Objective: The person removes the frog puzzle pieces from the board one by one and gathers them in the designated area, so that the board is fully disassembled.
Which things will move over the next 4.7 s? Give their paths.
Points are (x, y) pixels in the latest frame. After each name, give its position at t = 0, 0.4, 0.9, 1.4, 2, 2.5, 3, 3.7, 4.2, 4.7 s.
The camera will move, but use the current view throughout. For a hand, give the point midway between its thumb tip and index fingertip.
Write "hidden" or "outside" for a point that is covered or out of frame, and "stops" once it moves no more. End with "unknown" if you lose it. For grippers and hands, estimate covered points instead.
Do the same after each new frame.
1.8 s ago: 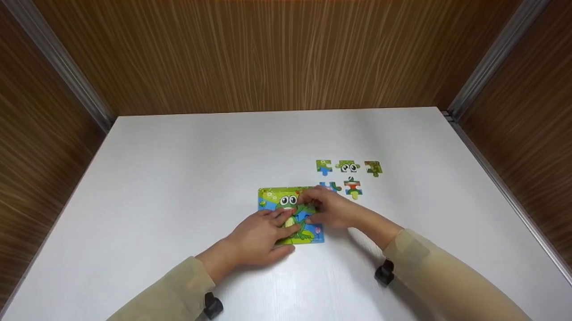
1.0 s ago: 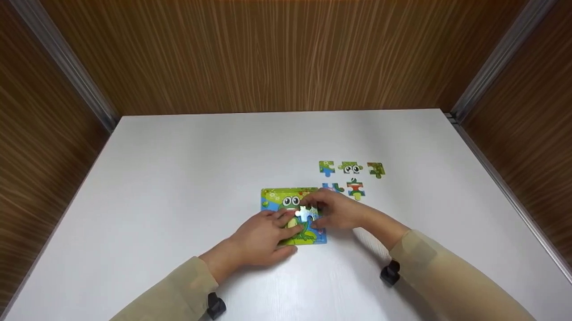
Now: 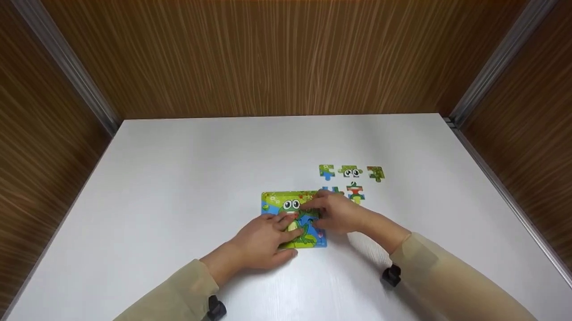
blue and green puzzle edge piece: (307, 218) (308, 218) (324, 204) (354, 192) (377, 188) (382, 190) (382, 193) stops
right hand: (311, 215) (315, 212) (333, 201) (364, 191) (388, 187) (393, 190) (393, 192) (391, 192) (391, 192) (388, 183)

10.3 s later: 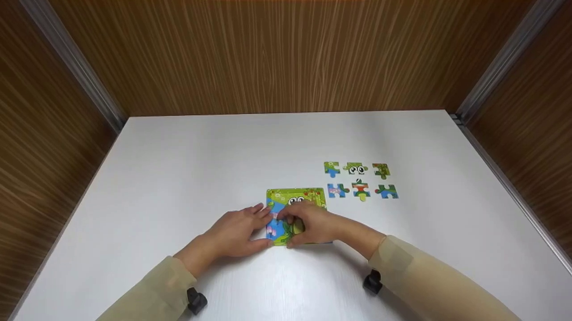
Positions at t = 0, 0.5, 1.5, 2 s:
puzzle corner piece with lotus and lily pad: (279, 231) (281, 231) (283, 225) (293, 210)
right hand: (287, 230) (288, 231) (290, 223) (298, 208)

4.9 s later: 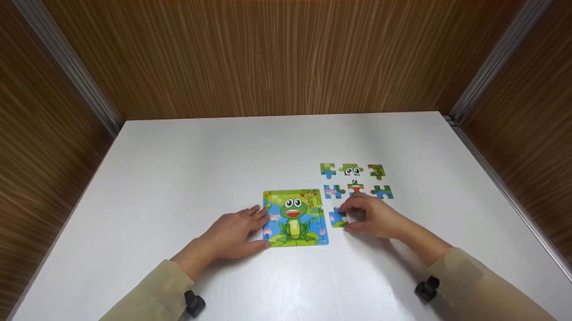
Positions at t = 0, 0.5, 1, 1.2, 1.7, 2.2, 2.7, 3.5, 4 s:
left hand: (274, 227) (274, 227) (285, 242) (288, 249) stops
right hand: (347, 218) (318, 220) (303, 227) (303, 228) (300, 226) (301, 229) (299, 229) (299, 229) (301, 221)

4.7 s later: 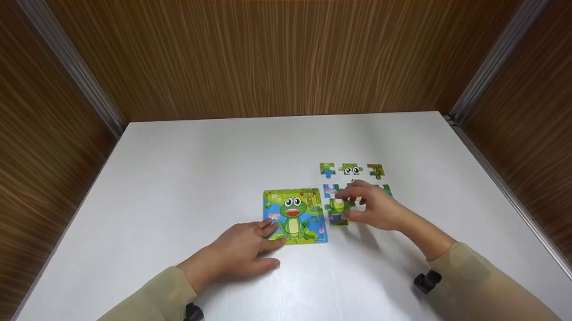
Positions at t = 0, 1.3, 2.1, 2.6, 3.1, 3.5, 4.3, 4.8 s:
frog belly puzzle piece: (340, 206) (363, 215) stops
right hand: (344, 205) (372, 215) (371, 215) (369, 214) (341, 212) (324, 219) (315, 227) (313, 226)

